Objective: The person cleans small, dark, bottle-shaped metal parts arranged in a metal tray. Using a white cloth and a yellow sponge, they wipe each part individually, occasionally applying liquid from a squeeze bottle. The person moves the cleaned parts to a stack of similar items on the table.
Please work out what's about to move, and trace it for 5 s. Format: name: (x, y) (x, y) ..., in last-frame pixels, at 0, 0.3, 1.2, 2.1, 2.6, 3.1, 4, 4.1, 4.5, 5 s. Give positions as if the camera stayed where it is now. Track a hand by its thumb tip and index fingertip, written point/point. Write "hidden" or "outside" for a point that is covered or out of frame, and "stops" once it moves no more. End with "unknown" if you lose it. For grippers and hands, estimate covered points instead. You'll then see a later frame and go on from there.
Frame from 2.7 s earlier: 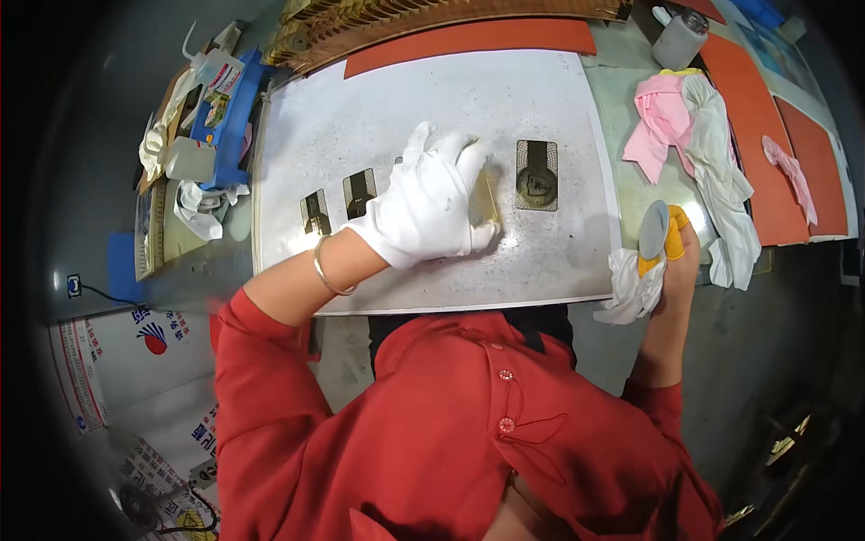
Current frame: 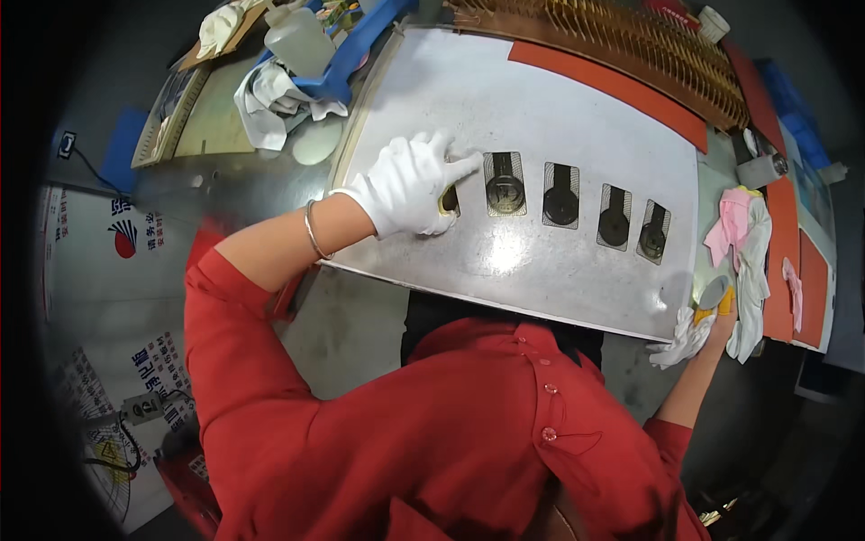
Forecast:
gold patterned metal plate: (447, 197) (451, 201) (434, 183) stops
left hand: (446, 207)/(460, 159) (445, 210)/(450, 169) (435, 130)/(443, 132) (449, 143)/(463, 130) (463, 142)/(473, 131) (492, 138)/(489, 124) (551, 129)/(549, 129) (551, 139)/(547, 133) (574, 158)/(570, 142) (649, 184)/(608, 151)

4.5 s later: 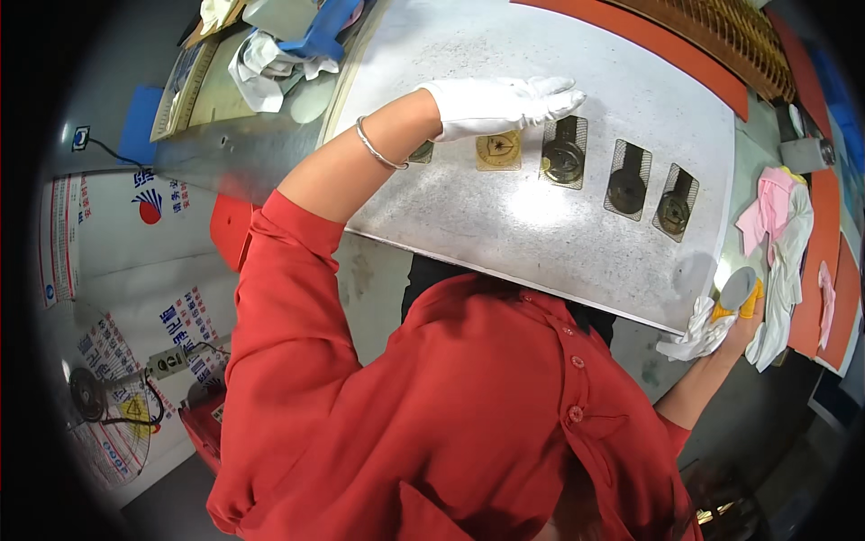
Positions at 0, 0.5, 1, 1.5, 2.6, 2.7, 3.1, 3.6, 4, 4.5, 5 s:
grey round pad: (737, 288) (735, 285) (732, 285) (731, 285) (727, 283) (727, 284) (727, 284) (747, 200) outside outside outside
small white wiping cloth: (696, 333) (694, 330) (692, 330) (693, 330) (691, 328) (691, 329) (691, 329) (721, 277) outside outside outside
translucent squeeze bottle: (281, 14) (281, 14) (281, 14) (281, 14) (281, 14) (281, 14) (281, 14) (281, 14) (281, 14) (275, 7) outside
left hand: (566, 106)/(572, 90) (661, 141)/(620, 101) (665, 116)/(649, 103) (698, 170)/(668, 133) (763, 215)/(727, 173) (762, 218)/(735, 181) (764, 226)/(737, 194) (478, 61)/outside (296, 26)/(251, 30) (312, 11)/(283, 8) (313, 8)/(277, 5)
right hand: (749, 289)/(747, 275) (745, 288)/(743, 274) (744, 287)/(743, 272) (745, 283)/(742, 270) (741, 280)/(736, 268) (741, 279)/(737, 268) (741, 280)/(737, 268) (765, 191)/(751, 172) outside outside outside

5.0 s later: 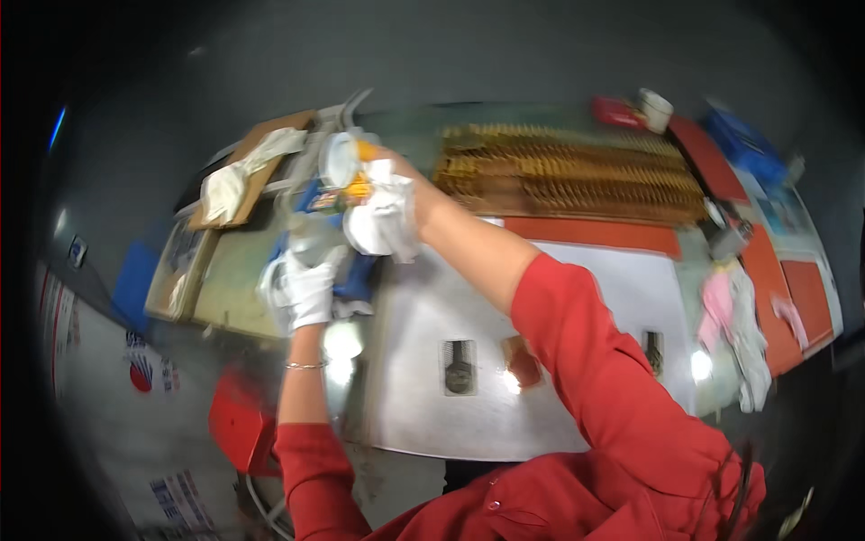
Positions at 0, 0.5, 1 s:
small white wiping cloth: (383, 216) (731, 384) hidden
translucent squeeze bottle: (312, 241) (459, 274) hidden
left hand: (340, 251)/(302, 237) (671, 296)/(692, 273) (697, 280)/(704, 281)
right hand: (352, 143)/(338, 155) (730, 317)/(720, 323) (696, 319)/(697, 320)

